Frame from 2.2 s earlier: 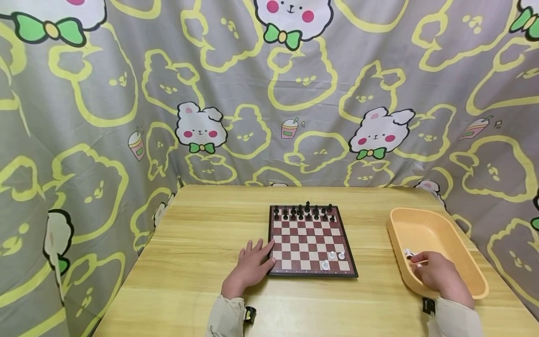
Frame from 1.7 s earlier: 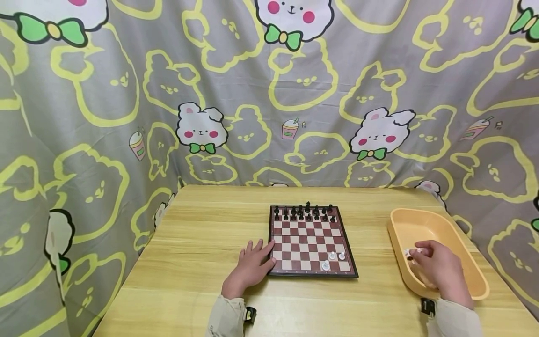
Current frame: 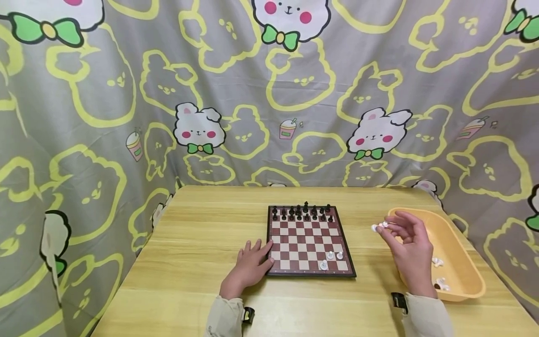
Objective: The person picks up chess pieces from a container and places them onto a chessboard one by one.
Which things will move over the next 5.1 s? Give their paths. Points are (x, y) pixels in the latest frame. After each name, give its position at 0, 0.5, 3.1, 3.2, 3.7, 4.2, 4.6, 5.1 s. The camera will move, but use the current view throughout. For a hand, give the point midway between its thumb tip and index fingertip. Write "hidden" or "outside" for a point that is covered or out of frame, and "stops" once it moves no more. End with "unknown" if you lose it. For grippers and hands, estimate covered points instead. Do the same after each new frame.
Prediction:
tall white chess piece: (379, 227) (362, 231) (327, 246) (329, 245) (359, 240) (351, 264) (346, 262) (343, 263)
right hand: (391, 223) (368, 229) (324, 248) (327, 246) (356, 241) (351, 265) (349, 261) (346, 263)

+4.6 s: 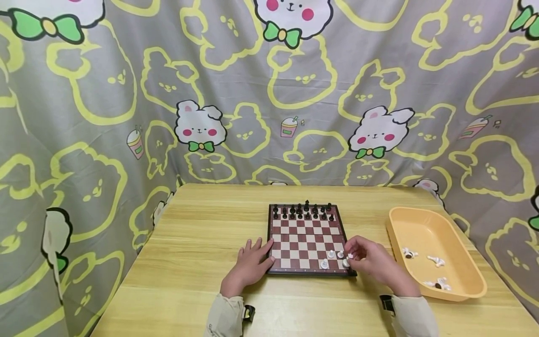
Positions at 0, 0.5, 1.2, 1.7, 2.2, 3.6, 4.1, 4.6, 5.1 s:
right hand: (350, 260) (347, 262) (345, 263) (345, 262) (366, 241) unknown

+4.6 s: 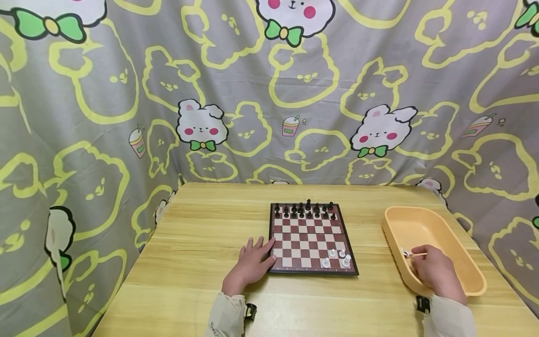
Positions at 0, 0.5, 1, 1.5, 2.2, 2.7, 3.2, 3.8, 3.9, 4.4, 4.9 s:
white chess pawn: (419, 255) (418, 249) (414, 244) (410, 228) (394, 224) (371, 227) (359, 226) (347, 228) (343, 230) (330, 246) (324, 250)
right hand: (416, 258) (415, 249) (415, 243) (411, 226) (397, 225) (372, 229) (365, 228) (351, 232) (347, 233) (331, 248) (328, 251)

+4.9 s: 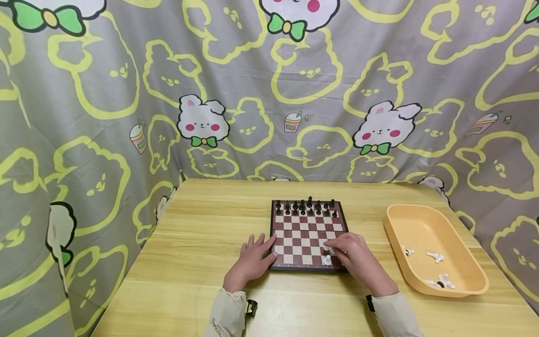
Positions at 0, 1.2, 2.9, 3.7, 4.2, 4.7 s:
right hand: (330, 249) (328, 252) (401, 250) (400, 256) (411, 244) (413, 232)

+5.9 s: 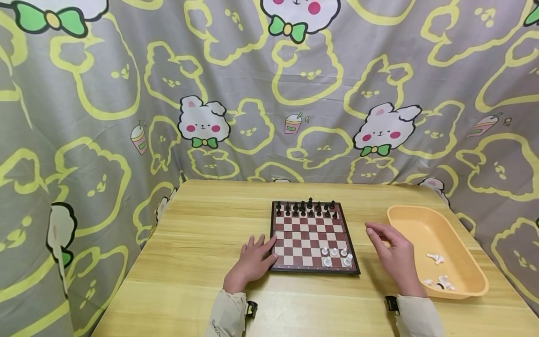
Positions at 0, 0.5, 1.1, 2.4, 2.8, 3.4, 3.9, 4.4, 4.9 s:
white chess pawn: (370, 229) (358, 231) (344, 242) (333, 247) (332, 247) (322, 245) (315, 250) stops
right hand: (371, 230) (359, 233) (345, 241) (336, 243) (332, 247) (323, 251) (313, 258) stops

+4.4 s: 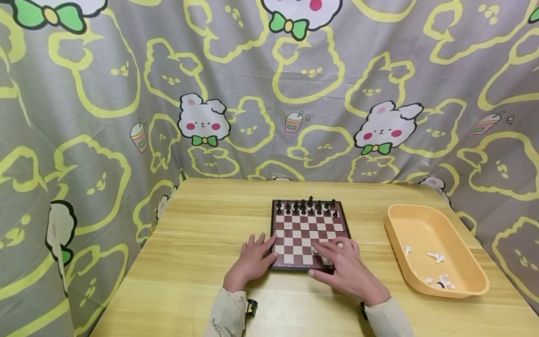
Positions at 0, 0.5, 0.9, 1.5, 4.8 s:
right hand: (312, 259) (311, 260) (311, 263) (336, 237) (416, 268)

